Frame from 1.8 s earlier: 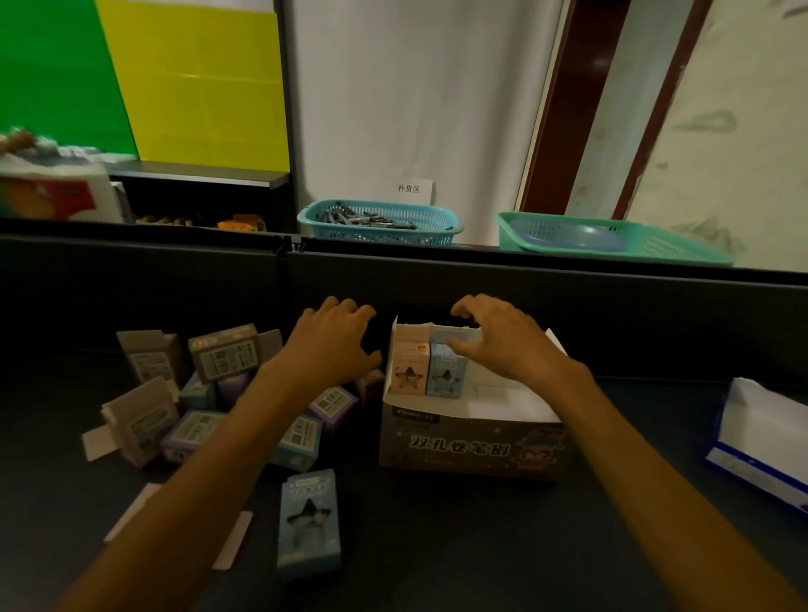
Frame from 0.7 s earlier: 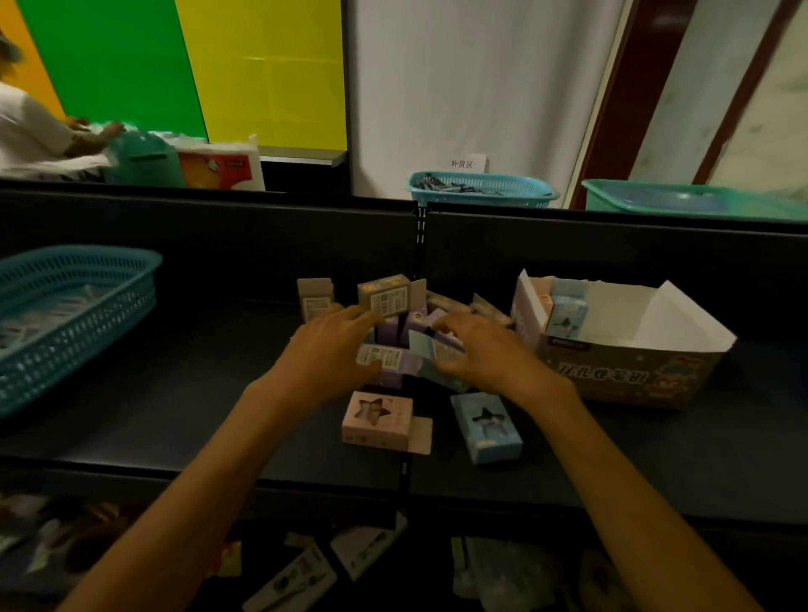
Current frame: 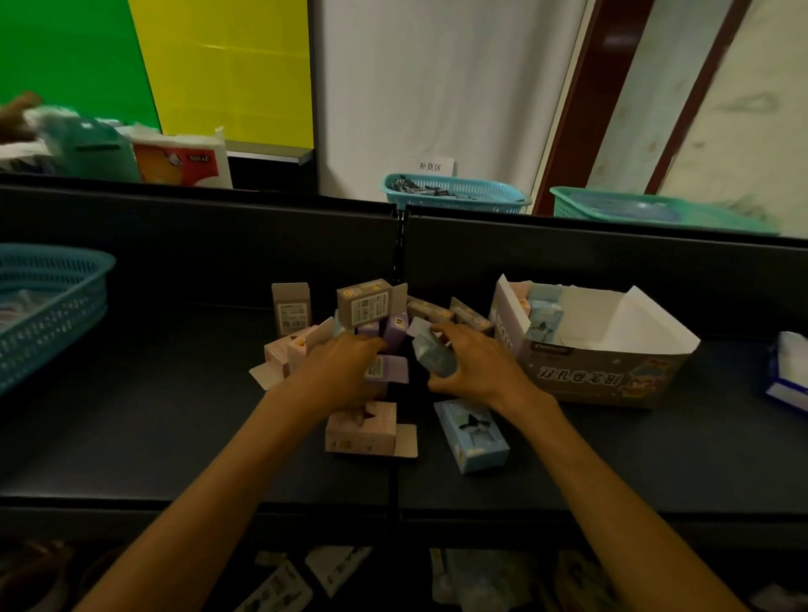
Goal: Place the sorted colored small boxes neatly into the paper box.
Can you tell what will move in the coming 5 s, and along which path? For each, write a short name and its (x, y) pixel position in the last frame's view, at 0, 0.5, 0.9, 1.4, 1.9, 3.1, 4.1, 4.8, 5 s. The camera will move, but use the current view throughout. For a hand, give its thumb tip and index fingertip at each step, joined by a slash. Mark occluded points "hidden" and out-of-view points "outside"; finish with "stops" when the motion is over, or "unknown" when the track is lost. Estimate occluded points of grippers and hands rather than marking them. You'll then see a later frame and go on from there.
small blue box: (433, 351) (438, 344) (439, 346) (479, 298) (622, 273) (619, 295) (569, 298) (548, 328) (548, 327)
small purple box: (377, 371) (377, 362) (374, 377) (386, 331) (532, 261) (583, 315) (582, 322) stops
left hand: (382, 383)/(390, 344) (383, 384)/(387, 332) (379, 387)/(388, 342) (398, 361)/(390, 305) (534, 268)/(531, 224) (579, 311)/(583, 282) (522, 285)/(514, 249) (505, 296)/(498, 262) (502, 301)/(493, 264)
right hand: (425, 378)/(431, 321) (430, 370)/(438, 308) (432, 366)/(449, 307) (477, 311)/(491, 272) (631, 271)/(637, 247) (631, 298)/(629, 271) (578, 303)/(575, 278) (555, 326)/(551, 295) (560, 301)/(558, 275)

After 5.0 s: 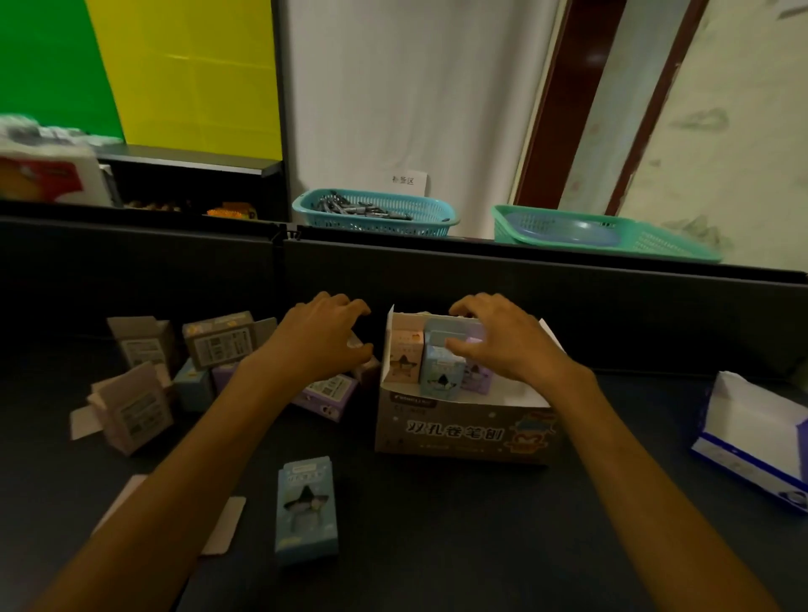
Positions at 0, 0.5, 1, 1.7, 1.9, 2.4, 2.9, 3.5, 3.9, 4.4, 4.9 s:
small brown box: (221, 341) (221, 341) (221, 339) (221, 334) (207, 330) (237, 303) (396, 286) (514, 306) (526, 307) (532, 305) (532, 331)
small purple box: (327, 394) (327, 394) (297, 376) (306, 380) (297, 357) (383, 308) (526, 320) (555, 332) (555, 335) stops
left hand: (376, 341)/(373, 296) (292, 376)/(285, 318) (208, 357)/(206, 289) (210, 359)/(213, 319) (206, 358)/(195, 318) (245, 305)/(249, 273) (420, 317)/(395, 250) (504, 322)/(493, 286) (518, 335)/(509, 299) (524, 334)/(514, 300) (523, 343)/(527, 311)
right hand: (445, 342)/(450, 309) (357, 354)/(355, 308) (274, 389)/(273, 342) (292, 410)/(301, 349) (274, 388)/(290, 332) (363, 309)/(379, 279) (516, 323)/(529, 291) (553, 337)/(553, 309) (555, 341)/(550, 310) (556, 344)/(553, 312) (557, 349)/(555, 315)

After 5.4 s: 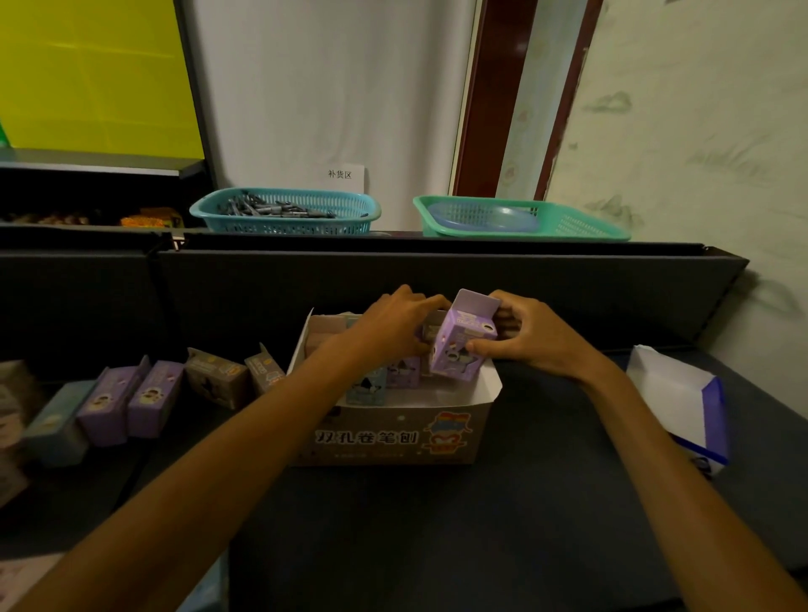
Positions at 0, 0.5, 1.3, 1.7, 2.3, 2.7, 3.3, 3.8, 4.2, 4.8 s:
small brown box: (431, 346) (436, 368) stops
small purple box: (463, 338) (462, 337) (422, 340) (408, 363) (402, 370) stops
small purple box: (155, 399) (155, 399) (155, 399) (155, 399) (155, 399) (155, 399) (155, 399) (155, 399) (166, 385) (139, 358)
small brown box: (217, 377) (217, 377) (217, 377) (217, 377) (217, 377) (217, 377) (217, 377) (217, 377) (202, 371) (192, 336)
left hand: (438, 348)/(449, 300) (434, 354)/(447, 304) (365, 354)/(370, 295) (353, 357)/(355, 302) (352, 355)/(352, 301) (347, 349)/(341, 290) (176, 390)/(163, 327) (109, 420)/(116, 361) (173, 409)/(167, 360) (139, 372)/(135, 339)
right hand: (470, 348)/(469, 314) (470, 347)/(468, 314) (420, 347)/(422, 313) (413, 368)/(414, 331) (403, 374)/(406, 330) (397, 341)/(400, 297) (269, 363)/(268, 307) (141, 400)/(153, 350) (192, 389)/(201, 344) (181, 352)/(197, 309)

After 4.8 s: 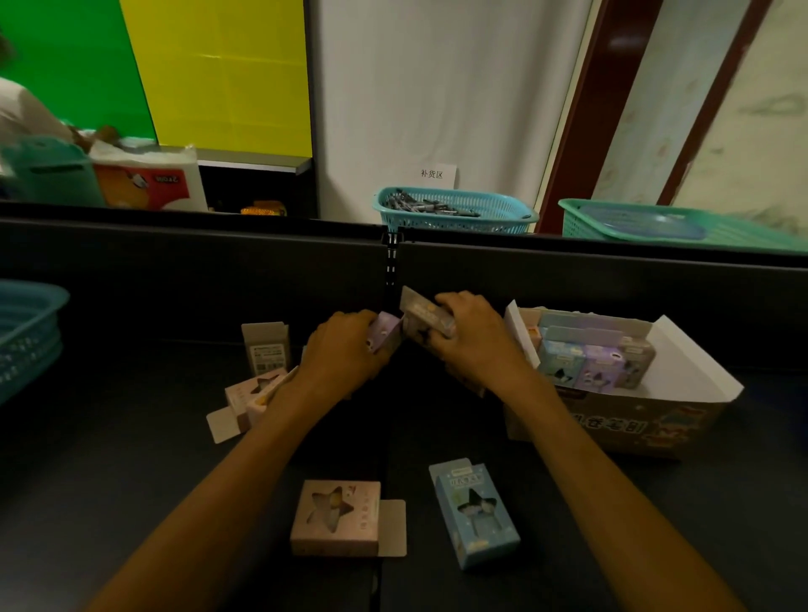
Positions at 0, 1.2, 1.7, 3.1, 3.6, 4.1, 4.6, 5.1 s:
small purple box: (383, 332) (583, 277) (615, 297) (586, 315) (601, 324) (625, 362) (613, 370) (608, 372)
small brown box: (427, 317) (669, 297) (658, 318) (643, 367) (648, 370) stops
left hand: (393, 343)/(380, 315) (599, 274)/(578, 249) (642, 324)/(607, 268) (598, 325)/(584, 288) (616, 334)/(602, 298) (632, 362)/(628, 322) (618, 374)/(613, 337) (564, 341)/(545, 287)
right hand: (429, 329)/(433, 294) (673, 317)/(686, 277) (658, 335)/(657, 303) (635, 368)/(627, 338) (642, 345)/(633, 309) (654, 354)/(646, 316) (657, 356)/(646, 318) (617, 345)/(606, 300)

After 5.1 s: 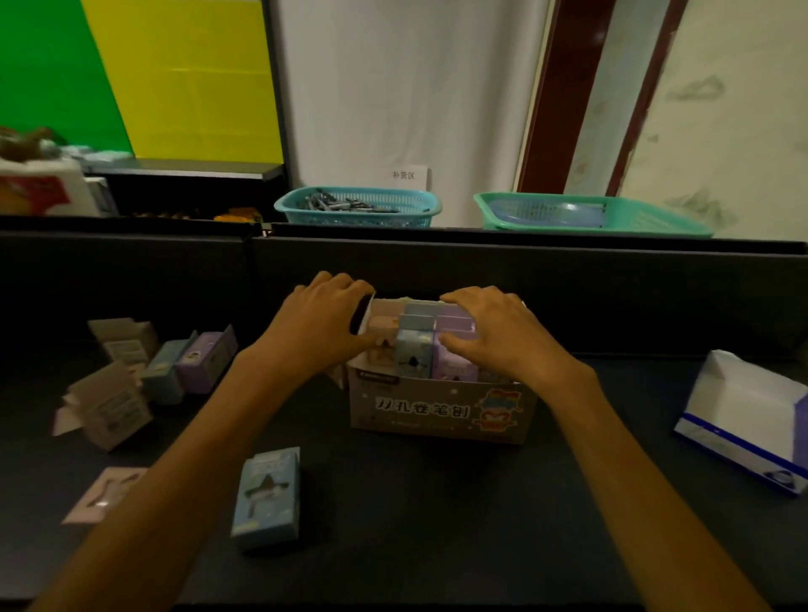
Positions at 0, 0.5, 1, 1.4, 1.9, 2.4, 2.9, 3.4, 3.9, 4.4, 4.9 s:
small pink box: (110, 406) (110, 406) (110, 406) (118, 400) (117, 391) (110, 394) (125, 364) (248, 306) (398, 290) (392, 291) (379, 283)
small purple box: (206, 361) (206, 361) (206, 361) (210, 361) (210, 358) (226, 355) (237, 322) (414, 271) (473, 287) (463, 286) (459, 297)
left hand: (384, 329)/(375, 276) (183, 362)/(180, 301) (114, 374)/(125, 318) (111, 401)/(135, 358) (113, 390)/(139, 348) (127, 395)/(133, 360) (132, 374)/(137, 334) (258, 303)/(257, 276) (399, 289)/(411, 236) (392, 297)/(394, 245) (378, 285)/(382, 235)
right hand: (436, 331)/(437, 287) (251, 340)/(257, 293) (189, 372)/(202, 328) (194, 371)/(197, 340) (194, 362)/(216, 337) (218, 371)/(238, 348) (234, 345)/(248, 322) (415, 298)/(426, 278) (468, 307)/(481, 281) (456, 305)/(471, 260) (456, 308)/(466, 269)

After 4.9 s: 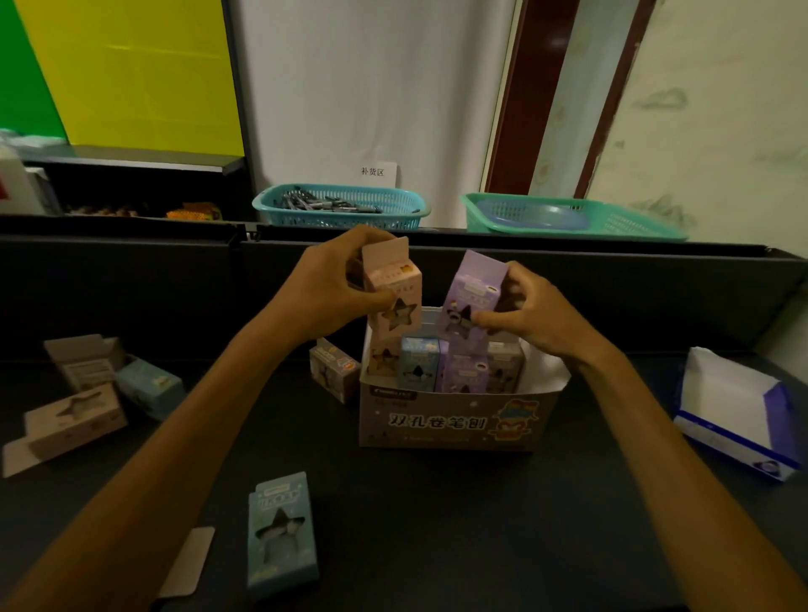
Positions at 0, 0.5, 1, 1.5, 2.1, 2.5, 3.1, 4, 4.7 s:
small pink box: (394, 293) (418, 317) (413, 334) (410, 333) (398, 326) (390, 320) (394, 328) (391, 358) hidden
small purple box: (471, 304) (467, 362) (465, 370) (471, 371) (473, 375) (473, 375) (473, 375) (473, 375) hidden
left hand: (392, 295)/(395, 241) (418, 319)/(423, 268) (414, 335)/(419, 284) (411, 335)/(416, 285) (404, 325)/(409, 280) (400, 323)/(407, 273) (401, 327)/(410, 278) (406, 326)/(407, 287) (242, 393)/(239, 332)
right hand: (469, 316)/(476, 276) (475, 374)/(461, 329) (470, 387)/(460, 348) (475, 389)/(465, 351) (454, 343)/(452, 316) (441, 332)/(438, 304) (443, 332)/(422, 316) (448, 325)/(443, 301) (326, 353)/(321, 309)

